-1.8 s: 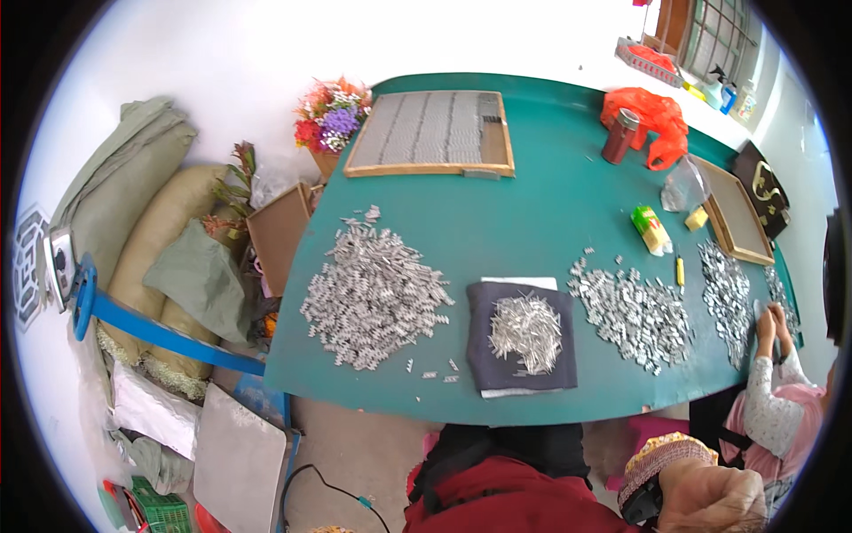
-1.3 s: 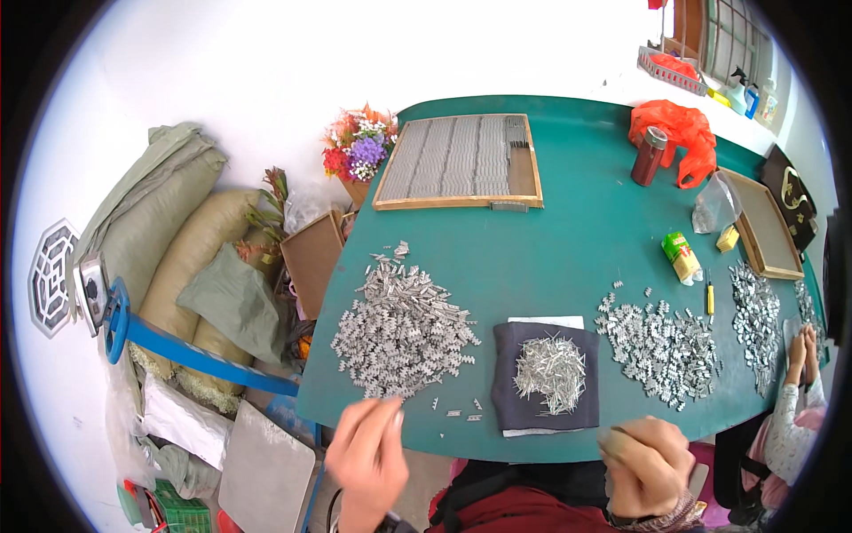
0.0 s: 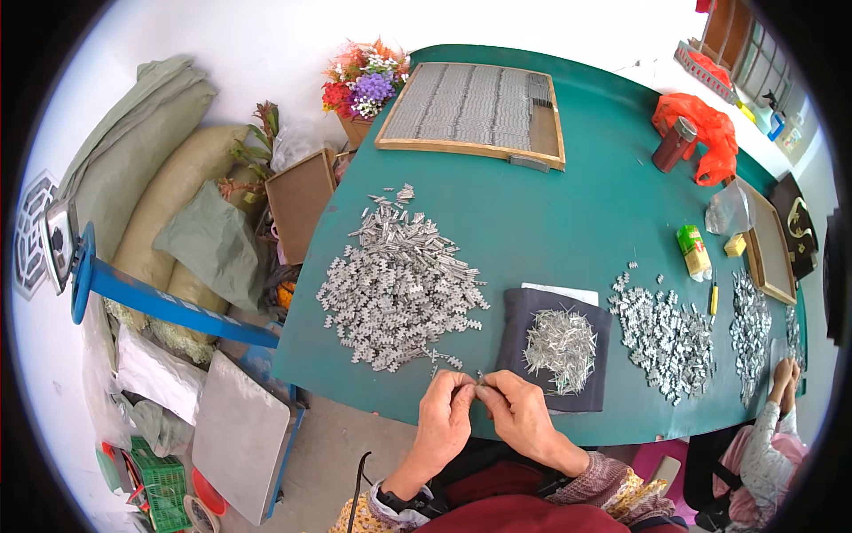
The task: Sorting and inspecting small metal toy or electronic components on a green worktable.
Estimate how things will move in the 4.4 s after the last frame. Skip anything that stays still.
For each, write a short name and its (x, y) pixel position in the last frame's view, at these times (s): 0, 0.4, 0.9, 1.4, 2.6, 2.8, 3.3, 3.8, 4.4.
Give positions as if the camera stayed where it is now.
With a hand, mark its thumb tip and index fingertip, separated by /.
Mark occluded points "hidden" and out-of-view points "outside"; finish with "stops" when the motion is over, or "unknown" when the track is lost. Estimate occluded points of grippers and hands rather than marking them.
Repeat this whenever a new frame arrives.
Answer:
silver metal link band: (477, 382) (470, 383) (473, 390) hidden (429, 393) hidden hidden hidden hidden
left hand: (471, 386)/(467, 386) (466, 383)/(471, 388) (466, 392)/(470, 388) (473, 398)/(467, 398) (439, 395)/(438, 395) (408, 391)/(404, 388) (414, 387)/(411, 382) (393, 405)/(388, 402) (402, 407)/(397, 405)
right hand: (484, 393)/(485, 385) (482, 392)/(484, 386) (482, 404)/(486, 396) (478, 417)/(484, 402) (467, 393)/(460, 384) (458, 387)/(440, 372) (448, 375)/(430, 360) (438, 387)/(440, 381) (449, 401)/(444, 393)

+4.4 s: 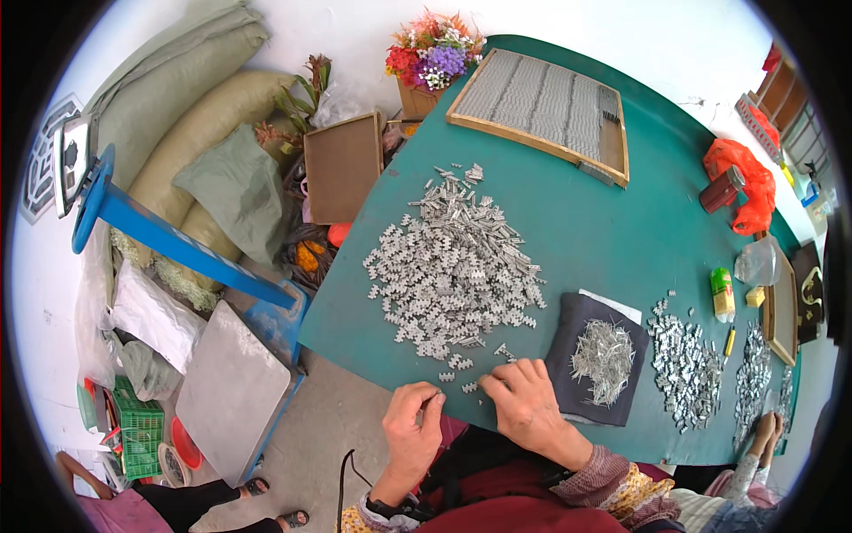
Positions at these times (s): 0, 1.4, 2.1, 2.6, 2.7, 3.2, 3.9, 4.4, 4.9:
silver metal link band: hidden (455, 404) (479, 404) (496, 404) (494, 403) (488, 403) (478, 403) (465, 404) (452, 406)
left hand: (439, 395)/(435, 393) (446, 410)/(451, 404) (466, 403)/(467, 405) (489, 408)/(492, 406) (465, 409)/(469, 404) (477, 404)/(474, 399) (477, 404)/(479, 398) (470, 416)/(473, 410) (451, 410)/(453, 404)
right hand: (489, 396)/(487, 387) (466, 410)/(466, 398) (477, 422)/(484, 408) (496, 426)/(504, 410) (477, 428)/(488, 412) (478, 426)/(498, 411) (543, 399)/(545, 380) (657, 313)/(667, 294) (670, 339)/(674, 333)

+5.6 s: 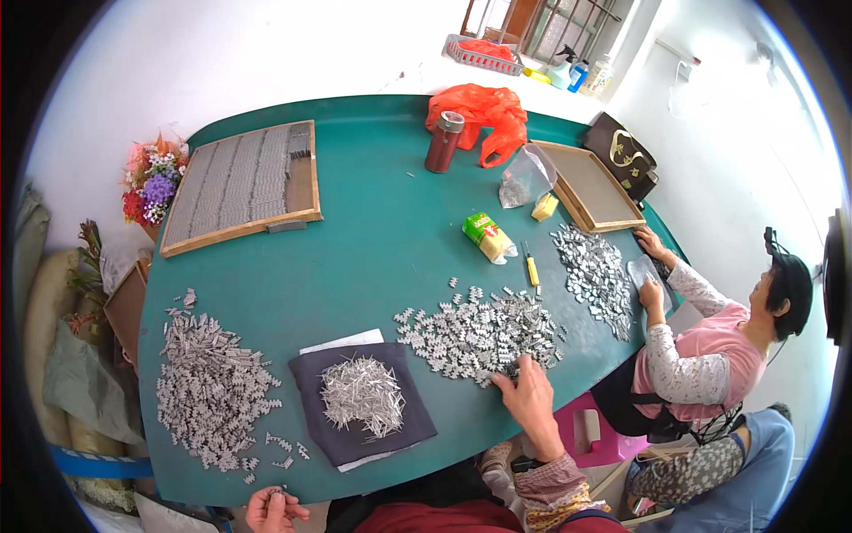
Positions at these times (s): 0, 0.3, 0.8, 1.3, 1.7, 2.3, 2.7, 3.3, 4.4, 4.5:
left hand: (276, 497)/(279, 489) (286, 497)/(288, 490) (244, 522)/(245, 516) outside (224, 517)/(228, 514) (287, 505)/(279, 492) (277, 510)/(270, 499) (267, 489)/(271, 485) stops
right hand: (498, 376)/(518, 366) (484, 357)/(493, 352) (499, 310)/(499, 316) (516, 304)/(510, 310) (503, 308)/(498, 316) (306, 473)/(300, 468) (273, 480)/(263, 474) (278, 475)/(278, 471) (286, 459)/(280, 457) (293, 410)/(290, 409)

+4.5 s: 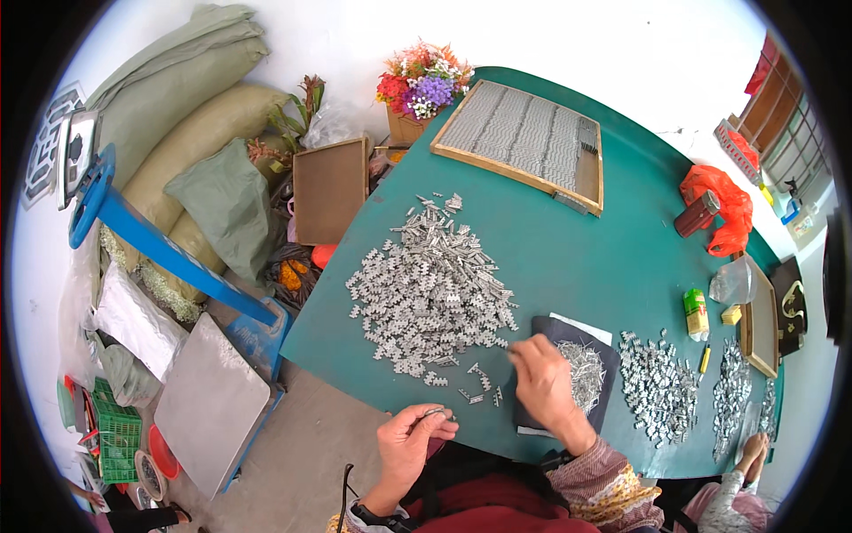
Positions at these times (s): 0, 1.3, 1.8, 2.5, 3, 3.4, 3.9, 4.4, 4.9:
silver metal link band: (437, 413) (438, 410) (472, 407) (469, 411) (467, 415) (466, 417) (459, 413) (462, 417) (464, 421)
left hand: (437, 414)/(442, 408) (445, 414)/(449, 408) (472, 413)/(478, 406) (463, 421)/(475, 403) (455, 431)/(471, 407) (467, 420)/(475, 414) (462, 418)/(464, 407) (465, 423)/(471, 412) (464, 425)/(472, 416)
right hand: (517, 357)/(517, 354) (491, 381)/(497, 374) (488, 408)/(489, 402) (488, 409)/(486, 403) (486, 412)/(483, 405) (482, 418)/(482, 407) (490, 421)/(490, 413) (488, 421)/(490, 417) (485, 424)/(488, 420)

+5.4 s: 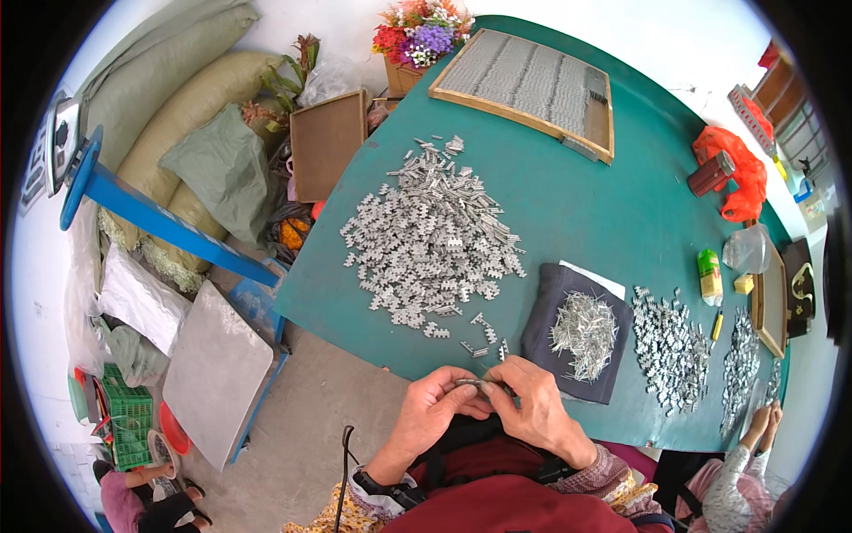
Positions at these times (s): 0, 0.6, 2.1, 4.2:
silver metal link band: (469, 382) (453, 377) (442, 375) (498, 377)
left hand: (470, 387)/(478, 382) (454, 382)/(461, 375) (454, 381)/(452, 367) (509, 382)/(510, 378)
right hand: (491, 386)/(495, 382) (472, 375)/(472, 371) (472, 376)/(475, 370) (562, 382)/(561, 375)

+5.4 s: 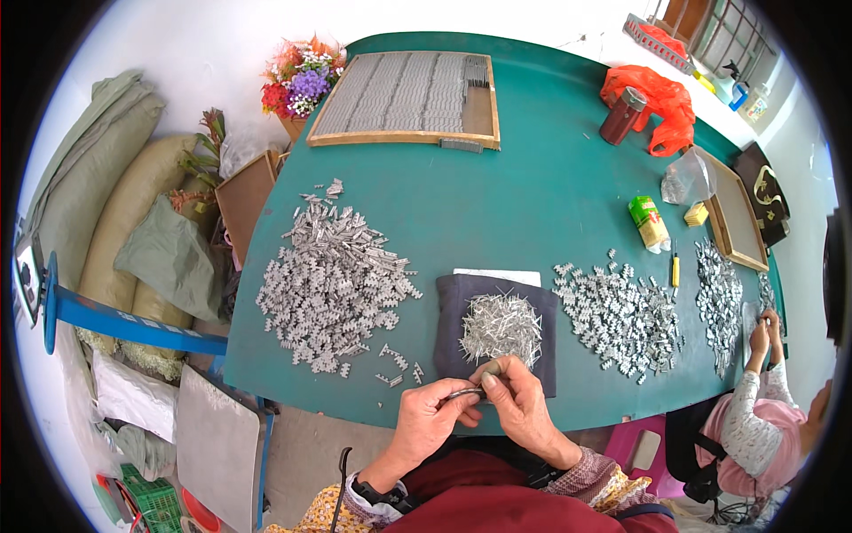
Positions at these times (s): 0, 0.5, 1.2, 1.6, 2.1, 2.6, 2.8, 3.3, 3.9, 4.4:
silver metal link band: (462, 393) (463, 394) (462, 408) (455, 406) (444, 407) (442, 409) (443, 405) (448, 404) (453, 411) (459, 417)
right hand: (488, 377)/(482, 378) (487, 379)/(483, 378) (499, 414)/(485, 401) (509, 372)/(497, 362) (526, 373)/(515, 366) (483, 364)/(462, 353) (474, 373)/(466, 364) (468, 394)/(468, 387) (478, 417)/(468, 401) (504, 379)/(499, 372)

